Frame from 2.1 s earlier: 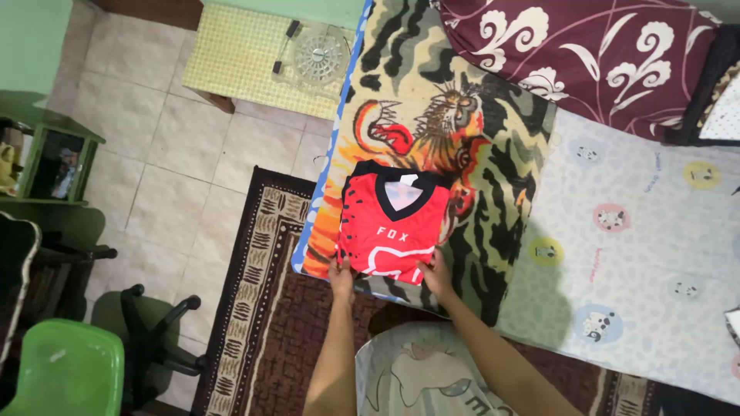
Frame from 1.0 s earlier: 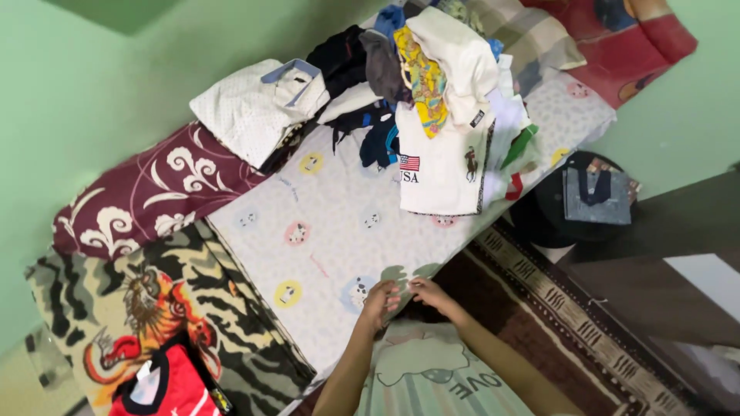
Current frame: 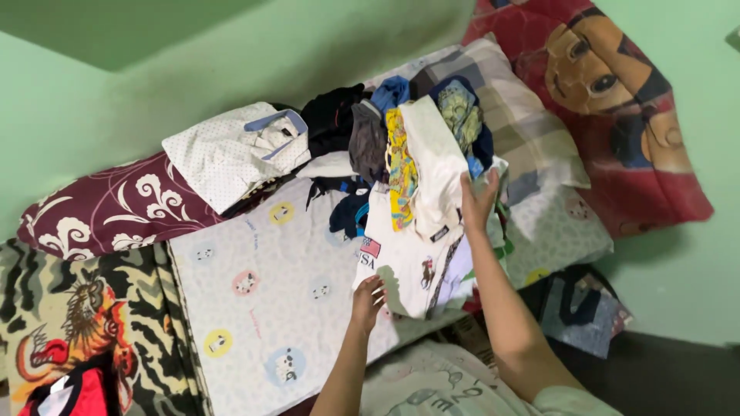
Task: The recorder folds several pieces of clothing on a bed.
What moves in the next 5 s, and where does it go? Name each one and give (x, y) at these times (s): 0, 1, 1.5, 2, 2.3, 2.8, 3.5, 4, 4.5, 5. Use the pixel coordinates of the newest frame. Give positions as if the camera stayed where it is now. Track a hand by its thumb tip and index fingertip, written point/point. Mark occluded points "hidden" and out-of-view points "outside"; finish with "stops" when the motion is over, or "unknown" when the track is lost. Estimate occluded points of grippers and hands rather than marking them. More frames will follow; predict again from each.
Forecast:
blue and yellow batik shirt: (461, 118) (503, 176) (317, 262) (319, 299) (321, 303) (331, 314) (301, 294) (305, 292) (310, 320) (305, 339)
left hand: (376, 278)/(378, 274) (458, 222)/(432, 190) (266, 334)/(246, 324) (322, 364)/(306, 347) (332, 357)/(331, 351) (259, 329)/(251, 324) (248, 349)/(234, 347) (306, 361)/(307, 353) (299, 413)/(301, 405) (267, 337)/(267, 331)
right hand: (465, 173)/(491, 166) (528, 180)/(504, 167) (387, 191)/(374, 185) (367, 305)/(371, 302) (331, 314)/(341, 310) (398, 296)/(393, 288) (351, 288)/(375, 267) (367, 351)/(372, 343) (382, 362)/(376, 355) (307, 319)/(311, 313)

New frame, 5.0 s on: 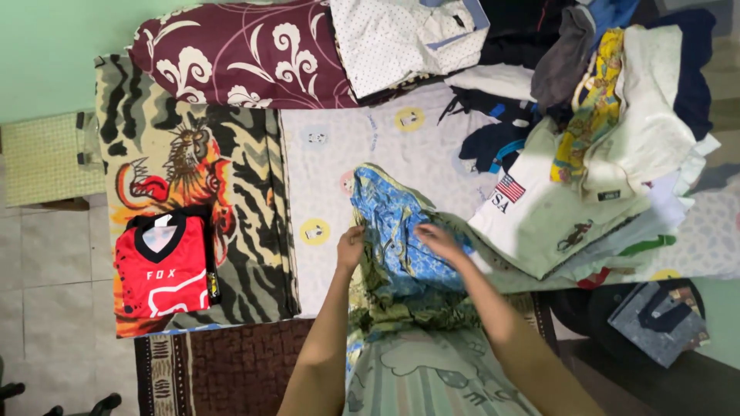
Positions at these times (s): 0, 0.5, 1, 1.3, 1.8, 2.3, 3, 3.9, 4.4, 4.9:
blue and yellow batik shirt: (405, 252) (408, 258) (402, 243) (411, 258) (404, 209) (401, 202) (419, 222) (417, 254) (418, 252) (407, 250)
left hand: (364, 234)/(363, 228) (364, 212)/(363, 207) (317, 209)/(312, 202) (369, 215)/(375, 206) (335, 150)/(319, 123) (363, 285)/(341, 274) (396, 281)/(390, 275) (398, 265)/(399, 255) (365, 238)/(358, 234) (382, 255)/(378, 248)
right hand: (415, 234)/(414, 228) (426, 217)/(429, 213) (512, 178)/(510, 163) (401, 217)/(395, 187) (459, 116)/(479, 76) (449, 269)/(466, 240) (443, 269)/(450, 266) (425, 264)/(425, 261) (403, 260)/(409, 241) (416, 244)/(418, 228)

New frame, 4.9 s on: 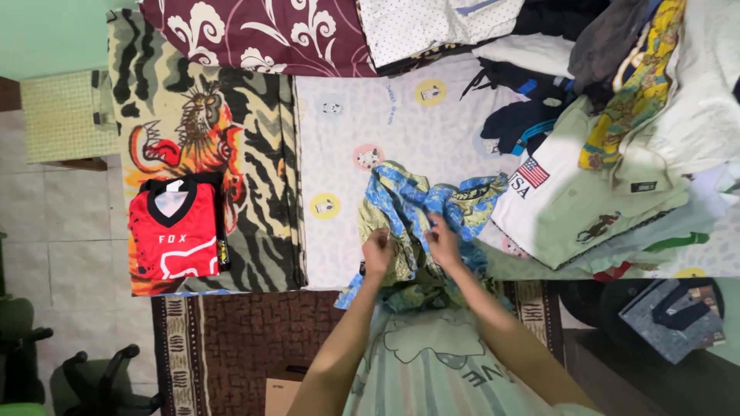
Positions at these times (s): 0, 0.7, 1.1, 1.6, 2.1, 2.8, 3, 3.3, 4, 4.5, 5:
left hand: (390, 240)/(386, 233) (384, 242)/(381, 237) (400, 231)/(400, 232) (407, 232)/(409, 229) (414, 241)/(410, 234) (405, 235)/(404, 231) (406, 231)/(406, 229) (407, 227)/(410, 228) (406, 228)/(407, 223) stops
right hand: (426, 231)/(429, 215) (410, 232)/(408, 219) (420, 231)/(423, 220) (416, 235)/(416, 224) (416, 230)/(414, 229) (416, 228)/(417, 216) (415, 227)/(419, 213) (416, 223)/(421, 211) (417, 227)/(418, 217) (422, 227)/(425, 214) (415, 229)/(417, 221)

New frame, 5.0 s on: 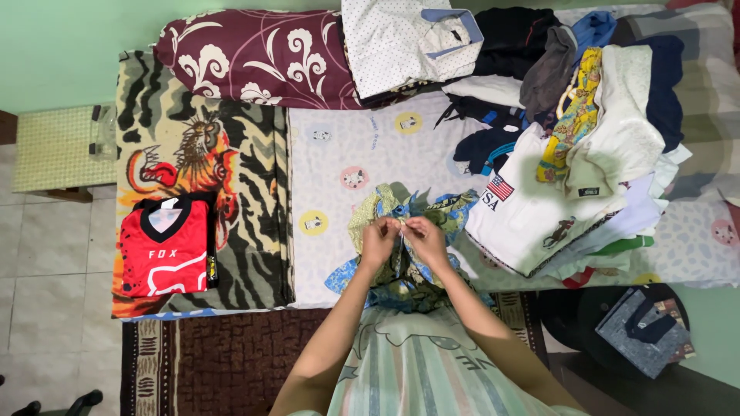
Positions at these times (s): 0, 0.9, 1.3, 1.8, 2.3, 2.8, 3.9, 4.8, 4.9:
left hand: (396, 224)/(398, 225) (396, 231)/(399, 226) (393, 230)/(395, 231) (399, 234)/(397, 234) (397, 236)/(394, 229) (401, 235)/(395, 221) (388, 242)/(380, 214) (343, 212)/(359, 206) (342, 210)/(354, 204)
right hand: (404, 229)/(405, 223) (404, 234)/(405, 228) (401, 235)/(402, 230) (406, 237)/(404, 236) (402, 235)/(400, 233) (403, 232)/(402, 231) (416, 238)/(411, 227) (441, 242)/(436, 227) (444, 243)/(448, 242)

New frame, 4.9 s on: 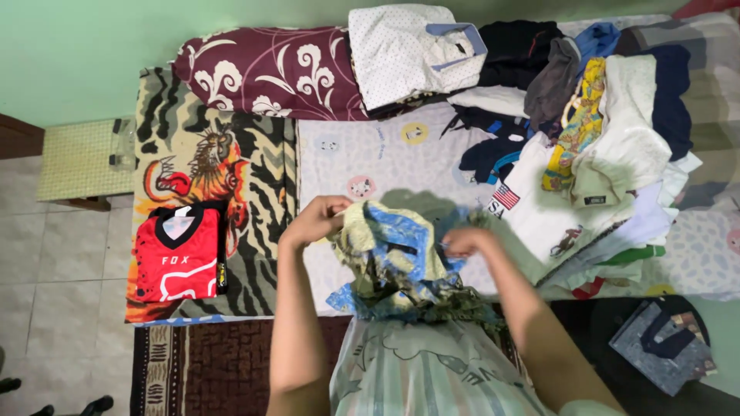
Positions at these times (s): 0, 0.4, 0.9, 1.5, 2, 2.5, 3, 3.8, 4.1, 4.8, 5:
blue and yellow batik shirt: (402, 260) (423, 185) (420, 203) (433, 201) (430, 192) stops
left hand: (346, 221)/(359, 215) (354, 178)/(340, 161) (364, 290)/(360, 288) (411, 293)/(408, 283) (419, 308)/(434, 293) (431, 296)/(424, 294) (423, 263)/(422, 261) (437, 289)/(438, 284) (430, 252)/(422, 255) (407, 251)/(405, 249) (419, 260)/(419, 255)
right hand: (449, 253)/(453, 252) (443, 184)/(471, 146) (456, 268)/(456, 264) (467, 280)/(468, 257) (459, 277)/(451, 256) (436, 264)/(447, 254) (435, 260)/(440, 248) (436, 258)/(436, 256) (430, 260)/(428, 253) (436, 251)/(445, 240) (436, 254)/(435, 247)

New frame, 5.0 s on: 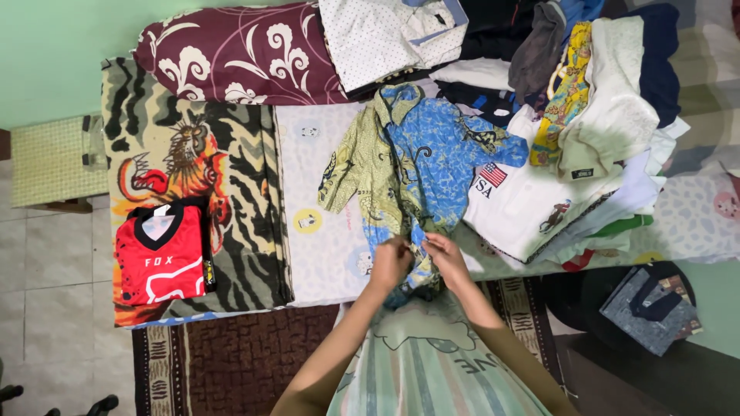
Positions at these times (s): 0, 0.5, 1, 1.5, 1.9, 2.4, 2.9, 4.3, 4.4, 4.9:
left hand: (405, 251)/(405, 246) (416, 245)/(414, 242) (415, 244)/(413, 245) (410, 245)/(413, 243) (409, 242)/(412, 241) (414, 249)/(414, 244) (410, 246)/(410, 243) (406, 245)/(403, 233) stops

